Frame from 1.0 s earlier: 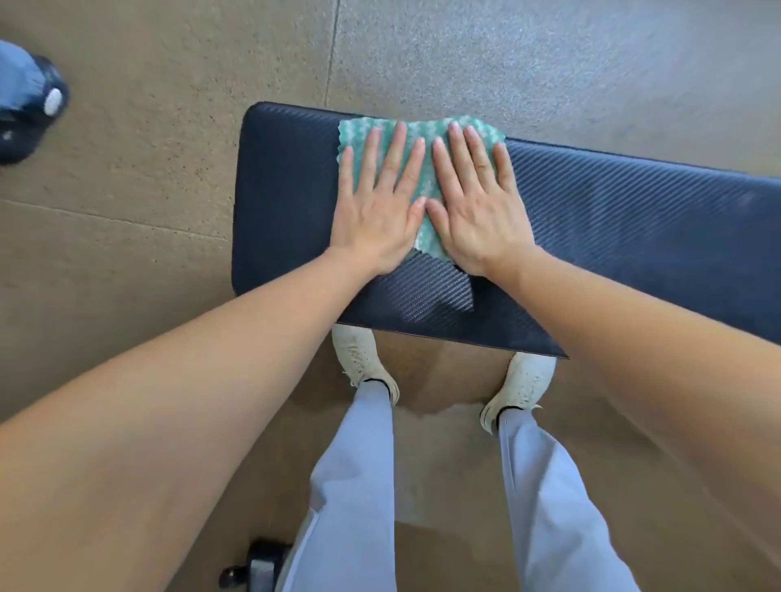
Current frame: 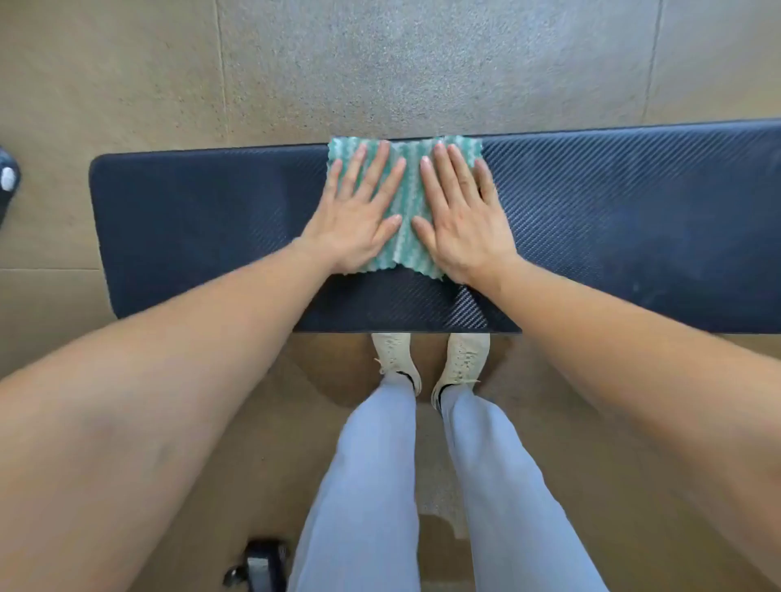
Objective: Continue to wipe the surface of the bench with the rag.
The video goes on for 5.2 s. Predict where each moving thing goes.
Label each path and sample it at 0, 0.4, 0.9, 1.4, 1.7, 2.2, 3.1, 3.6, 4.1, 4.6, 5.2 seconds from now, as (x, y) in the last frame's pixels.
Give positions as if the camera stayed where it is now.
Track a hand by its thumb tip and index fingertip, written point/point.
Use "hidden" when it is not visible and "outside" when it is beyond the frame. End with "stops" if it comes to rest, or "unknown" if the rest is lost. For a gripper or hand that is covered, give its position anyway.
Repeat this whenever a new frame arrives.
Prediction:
green patterned rag: (406, 204) (430, 222) (504, 260) (585, 186) (599, 295) (730, 199) outside outside outside outside outside
left hand: (398, 213)/(394, 158) (429, 249)/(418, 192) (485, 274)/(506, 229) (580, 204)/(584, 136) (578, 340)/(593, 283) (718, 220)/(736, 159) outside outside outside outside outside
right hand: (416, 217)/(433, 163) (447, 238)/(465, 186) (499, 269)/(550, 238) (601, 195)/(641, 149) (612, 317)/(659, 282) (761, 194)/outside outside outside outside outside outside

